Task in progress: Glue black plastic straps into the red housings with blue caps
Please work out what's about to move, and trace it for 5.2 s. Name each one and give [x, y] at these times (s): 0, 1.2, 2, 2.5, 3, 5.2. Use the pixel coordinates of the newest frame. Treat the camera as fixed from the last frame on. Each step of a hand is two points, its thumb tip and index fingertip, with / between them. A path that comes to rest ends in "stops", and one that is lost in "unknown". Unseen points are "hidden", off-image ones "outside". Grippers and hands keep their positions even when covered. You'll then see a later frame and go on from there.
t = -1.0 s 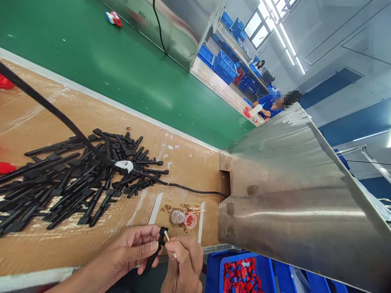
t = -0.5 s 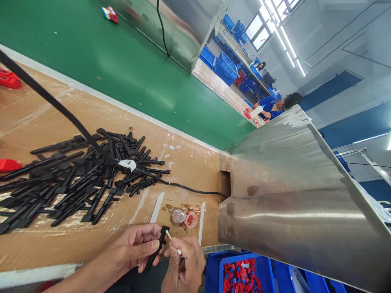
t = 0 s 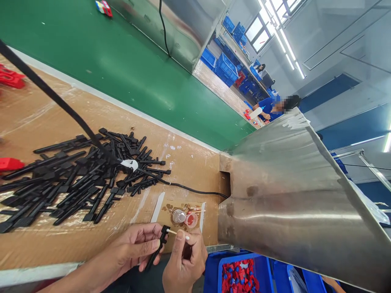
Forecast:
black plastic strap: [158, 246] [154, 246] [162, 247] [162, 249] [162, 249] outside
cotton swab: [178, 234] [198, 222] [190, 241] [180, 238] [204, 231] [200, 225]
red housing with blue cap: [10, 164] [10, 164] [10, 164] [10, 164] [10, 164] [108, 238]
left hand: [166, 238]/[163, 244] [156, 240]/[161, 241] [166, 243]/[168, 247] [165, 244]/[166, 250] [165, 243]/[169, 245] outside/[21, 286]
right hand: [184, 235]/[174, 245] [200, 221]/[194, 229] [197, 241]/[189, 245] [184, 242]/[178, 241] [208, 233]/[199, 233] [129, 234]/[106, 235]

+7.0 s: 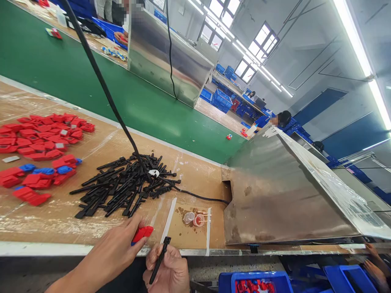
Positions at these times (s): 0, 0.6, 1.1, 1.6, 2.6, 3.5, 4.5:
black plastic strap: [160, 260] [159, 262] [153, 263] [152, 264] [145, 269] [139, 282] outside
red housing with blue cap: [142, 234] [144, 243] [144, 248] [145, 244] [143, 252] [141, 256] [141, 280]
left hand: [146, 232]/[141, 233] [142, 238]/[151, 236] [147, 242]/[150, 244] [149, 243]/[148, 243] [146, 252]/[144, 261] [144, 254]/[144, 267] [150, 266]/outside
right hand: [165, 257]/[156, 257] [163, 263]/[151, 260] [153, 267]/[145, 266] [152, 265]/[149, 271] [142, 271]/[146, 282] [140, 278]/[142, 283] outside/[141, 266]

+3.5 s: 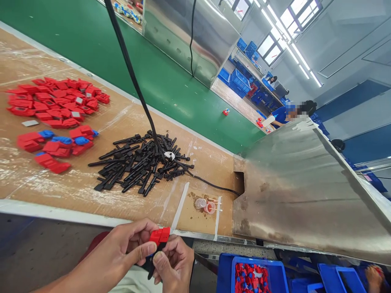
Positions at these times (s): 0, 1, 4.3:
black plastic strap: [155, 259] [148, 285] [177, 226]
red housing with blue cap: [158, 238] [160, 264] [169, 246]
left hand: [162, 241]/[159, 247] [168, 254]/[152, 273] [162, 237]/[174, 221]
right hand: [156, 257]/[156, 259] outside/[157, 247] [180, 239]/[156, 246]

